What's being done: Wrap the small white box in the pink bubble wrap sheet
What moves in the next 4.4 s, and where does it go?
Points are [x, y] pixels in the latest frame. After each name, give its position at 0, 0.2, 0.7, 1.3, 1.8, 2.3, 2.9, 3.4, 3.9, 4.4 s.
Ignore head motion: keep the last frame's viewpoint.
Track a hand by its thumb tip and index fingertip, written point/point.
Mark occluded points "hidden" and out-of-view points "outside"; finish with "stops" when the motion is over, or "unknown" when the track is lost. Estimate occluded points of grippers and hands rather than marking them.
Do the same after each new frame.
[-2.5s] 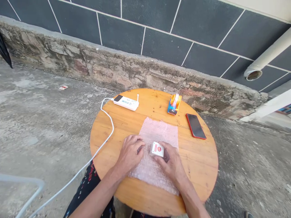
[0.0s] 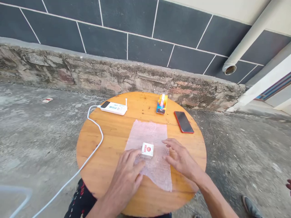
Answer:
small white box with red logo: [147, 150] [147, 150] [147, 150] [148, 150] [149, 159] [149, 160] [149, 161] [148, 160] stops
pink bubble wrap sheet: [149, 151] [150, 151] [149, 150] [149, 143] [151, 148] [150, 150] [150, 149] [148, 149] stops
left hand: [136, 169]/[146, 165] [138, 168]/[145, 169] [139, 167]/[144, 170] [143, 151]/[147, 151] [147, 157]/[148, 160] [146, 158]/[149, 161] [145, 158]/[146, 161] [133, 155]/[135, 152] [124, 170]/[122, 164] [134, 159]/[131, 166]
right hand: [167, 156]/[162, 143] [155, 158]/[151, 138] [153, 157]/[149, 139] [164, 158]/[164, 146] [165, 160]/[163, 151] [167, 164]/[167, 152] [171, 169]/[170, 157] [153, 166]/[145, 162] stops

